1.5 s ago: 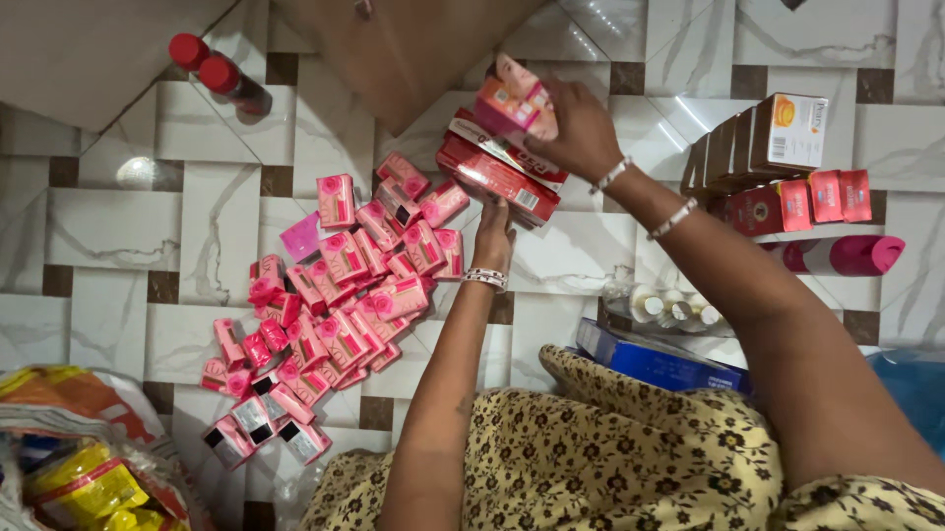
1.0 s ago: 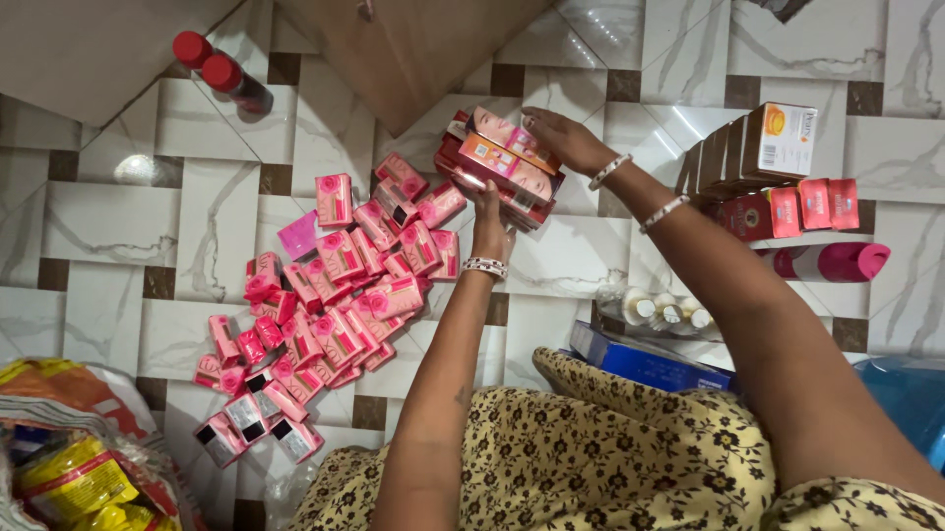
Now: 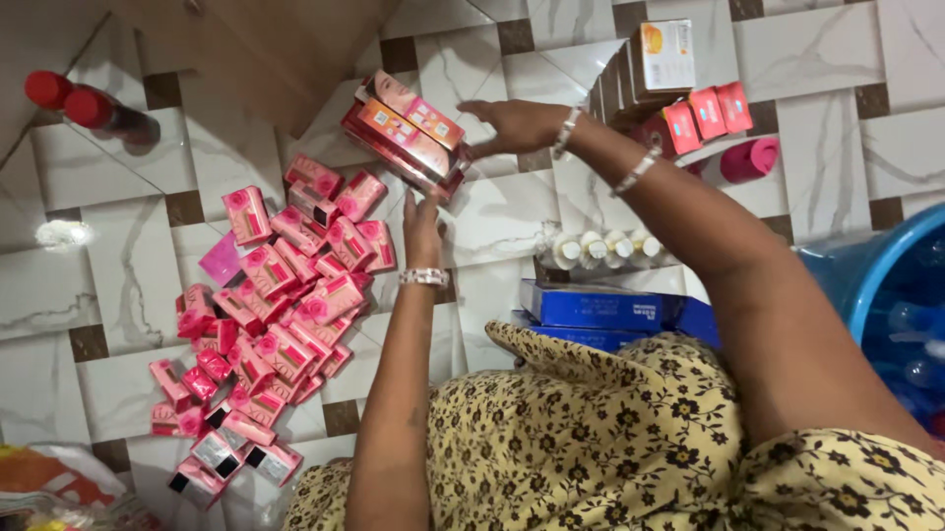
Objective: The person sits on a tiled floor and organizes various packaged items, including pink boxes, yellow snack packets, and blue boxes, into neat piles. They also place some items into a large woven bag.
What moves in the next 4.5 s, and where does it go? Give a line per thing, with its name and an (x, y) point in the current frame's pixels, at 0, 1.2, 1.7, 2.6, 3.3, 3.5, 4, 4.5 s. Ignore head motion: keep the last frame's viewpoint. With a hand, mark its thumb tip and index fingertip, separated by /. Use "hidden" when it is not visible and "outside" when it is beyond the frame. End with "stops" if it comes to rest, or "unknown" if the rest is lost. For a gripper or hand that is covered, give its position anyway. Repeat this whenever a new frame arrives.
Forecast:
pack of white-capped bottles: (602, 246) (574, 201) (479, 103) (446, 91) stops
blue Lactogen box: (602, 307) (602, 307) (602, 307) (602, 307) (602, 307) (602, 307) (595, 304) (598, 288)
left hand: (433, 191)/(418, 182) (428, 239)/(423, 223) (407, 260)/(400, 246) (421, 255)/(411, 237) (527, 315)/(523, 248) (547, 346)/(554, 270) (548, 351)/(553, 282) (551, 340)/(541, 264)
right hand: (467, 159)/(462, 107) (559, 182)/(551, 149) (427, 76)/(427, 40) (474, 67)/(477, 32) (565, 172)/(557, 123) (550, 198)/(536, 149) (576, 301)/(559, 259) (568, 299)/(556, 253)

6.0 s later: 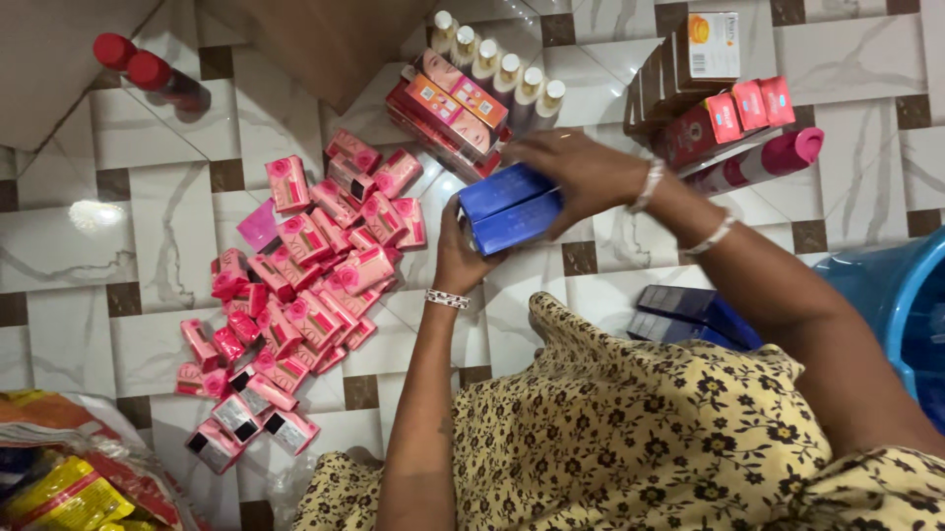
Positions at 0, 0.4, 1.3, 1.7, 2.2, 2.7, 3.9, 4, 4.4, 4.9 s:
blue Lactogen box: (505, 192) (519, 184) (468, 148) (483, 185) (467, 176) (496, 180) (491, 205) (492, 206) (510, 238) (508, 257)
blue Lactogen box: (520, 224) (534, 217) (488, 225) (433, 227) (422, 232) (517, 216) (502, 241) (503, 242) (514, 274) (509, 295)
blue Lactogen box: (694, 305) (694, 305) (694, 305) (694, 305) (694, 305) (694, 305) (728, 311) (703, 290) (629, 154) (553, 161)
blue Lactogen box: (679, 330) (679, 330) (679, 330) (679, 330) (679, 330) (679, 330) (692, 331) (679, 315) (620, 187) (563, 197)
left hand: (514, 248)/(462, 192) (511, 252)/(462, 190) (440, 213)/(446, 203) (373, 234)/(406, 212) (387, 255)/(397, 225) (502, 260)/(440, 209) (488, 274)/(435, 205) (490, 276)/(440, 208) (488, 286)/(456, 233) (478, 306)/(457, 251)
right hand: (551, 246)/(503, 152) (576, 238)/(548, 155) (524, 201)/(517, 167) (500, 191)/(481, 162) (472, 227)/(461, 159) (584, 232)/(573, 179) (691, 334)/(695, 260) (690, 320)/(693, 247) (647, 212)/(645, 140) (559, 214)/(543, 165)

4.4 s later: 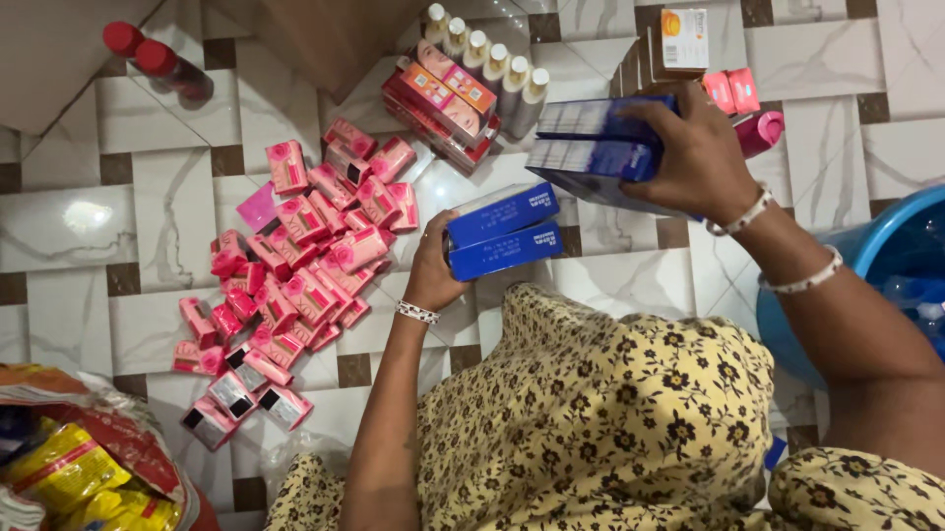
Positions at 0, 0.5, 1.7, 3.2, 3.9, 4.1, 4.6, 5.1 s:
blue Lactogen box: (502, 217) (500, 235) (494, 230) (529, 232) (519, 216) stops
blue Lactogen box: (505, 251) (500, 270) (485, 264) (477, 279) (470, 259) (468, 263) (460, 258) (458, 257)
blue Lactogen box: (605, 118) (544, 129) (463, 156) stops
blue Lactogen box: (602, 162) (546, 172) (480, 190) stops
pair of blue Lactogen boxes: (774, 451) (774, 451) (774, 451) (774, 451) (774, 451) (774, 451) (697, 364) (741, 201)
left hand: (481, 262)/(451, 211) (472, 280)/(452, 227) (449, 290)/(427, 212) (439, 275)/(439, 247) (430, 272)/(436, 221) (434, 265)/(437, 215) (428, 266)/(430, 214) (430, 246)/(423, 174)
right hand: (627, 184)/(623, 116) (547, 188)/(531, 142) (525, 154)/(519, 120) (557, 246)/(550, 207) (638, 262)/(634, 203) (674, 321)/(670, 259) (691, 427)/(681, 337) (701, 254)/(718, 167)

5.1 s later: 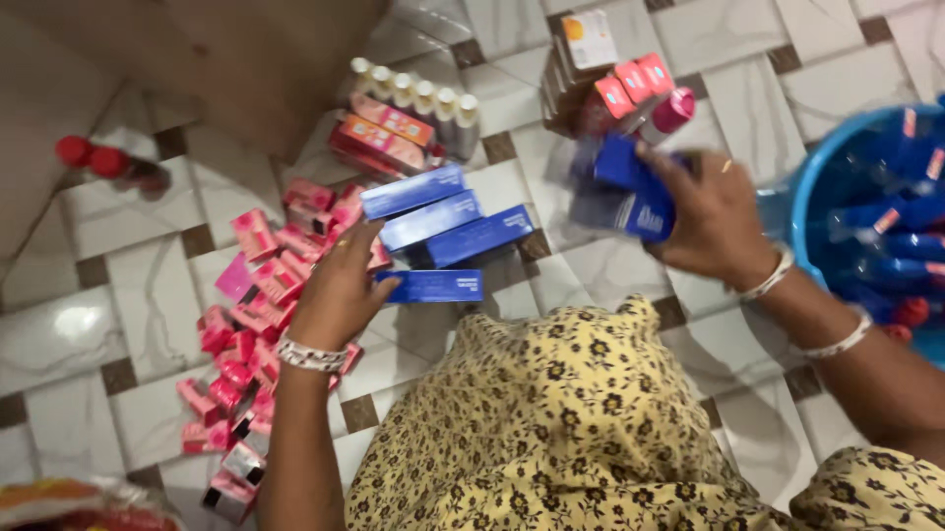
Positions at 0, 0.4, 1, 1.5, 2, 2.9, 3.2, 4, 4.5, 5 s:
pair of blue Lactogen boxes: (626, 189) (347, 155) (301, 237) (335, 231) (392, 180) (69, 386) (46, 485) outside outside outside
large red and orange woven bag: (59, 509) (59, 509) (59, 509) (59, 509) (59, 509) (59, 509) outside outside outside outside
left hand: (399, 281)/(376, 217) (402, 246)/(247, 142) (317, 259)/(169, 208) (386, 259)/(261, 213) (407, 267)/(291, 212) (5, 471)/outside (70, 520)/(37, 511) unknown
right hand: (648, 232)/(638, 153) (460, 175)/(323, 48) (321, 223)/(158, 155) (403, 243)/(281, 182) (472, 207)/(432, 174) (170, 316)/(161, 318) (138, 406)/(128, 401) outside outside (219, 413)/(144, 406)

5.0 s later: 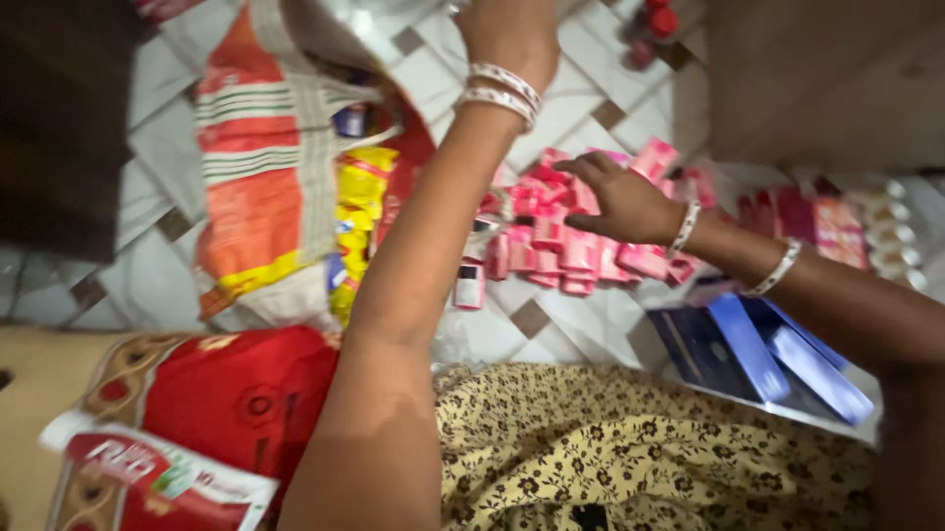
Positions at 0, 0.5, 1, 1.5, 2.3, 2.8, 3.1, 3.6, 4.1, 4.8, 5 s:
blue Lactogen box: (738, 348) (738, 348) (738, 348) (735, 358) (795, 179) (747, 170) (700, 149) (688, 218) (664, 188) (666, 214) (764, 177)
blue Lactogen box: hidden (784, 287) (784, 287) (784, 287) (787, 279) (779, 272) (840, 228) (838, 166) (749, 134) (738, 218) (785, 212)
large red and orange woven bag: (310, 177) (509, 208) stops
left hand: outside/(529, 8) (723, 284)/(715, 246) (734, 317)/(778, 253) (686, 332)/(710, 317) (758, 128)/(761, 95) (741, 65)/(726, 56) (695, 64)/(676, 56) (683, 89)/(663, 97) (610, 97)/(600, 102) (677, 105)/(655, 117) (791, 144)/(771, 122)
right hand: (571, 226)/(556, 165) (770, 291)/(773, 245) (828, 364)/(846, 339) (809, 397)/(828, 366) (787, 297)/(802, 261) (793, 305)/(809, 272) (877, 275)/(917, 227) (924, 219)/(887, 200) (835, 223)/(795, 246) (804, 249)/(765, 242) (837, 256)/(789, 237)

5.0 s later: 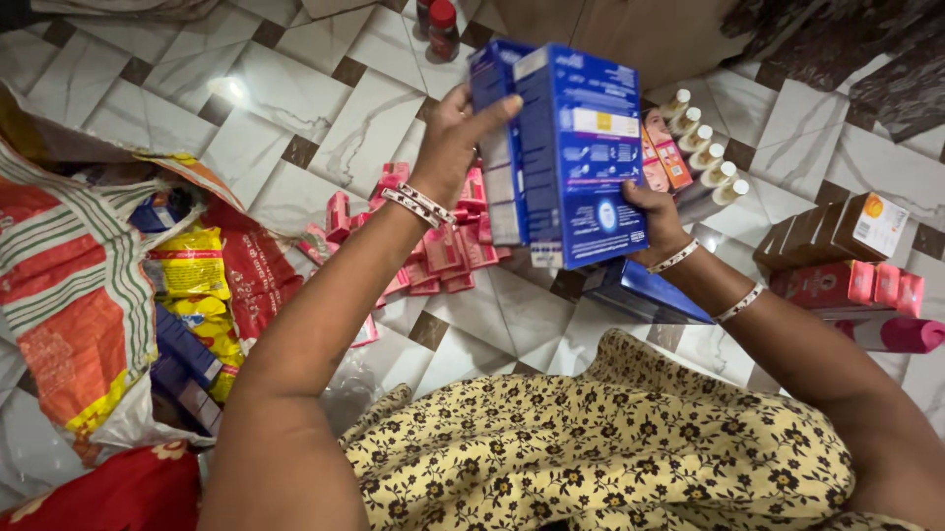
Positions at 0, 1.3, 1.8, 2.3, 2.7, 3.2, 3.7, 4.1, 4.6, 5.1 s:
blue Lactogen box: (499, 145) (506, 118) (506, 120) (529, 229) (550, 276) (509, 158) (514, 117) (642, 86) (681, 184) (696, 188)
blue Lactogen box: (582, 155) (602, 149) (624, 133) (599, 138) (608, 163) (588, 158) (598, 158) (649, 177) (682, 235) (692, 234)
left hand: (509, 108)/(504, 88) (502, 112)/(498, 88) (488, 112)/(477, 85) (500, 147)/(514, 142) (518, 168)/(537, 153) (508, 156)/(525, 146) (549, 174)/(533, 112) (594, 216)/(549, 102) (627, 271)/(610, 156) (643, 269)/(649, 152)
right hand: (625, 181)/(592, 177) (647, 171)/(624, 155) (668, 157)/(659, 131) (646, 177)/(670, 159) (651, 151)/(697, 121) (640, 178)/(618, 162) (627, 201)/(653, 137) (651, 229)/(671, 173) (675, 281)/(684, 235) (687, 281)/(778, 176)

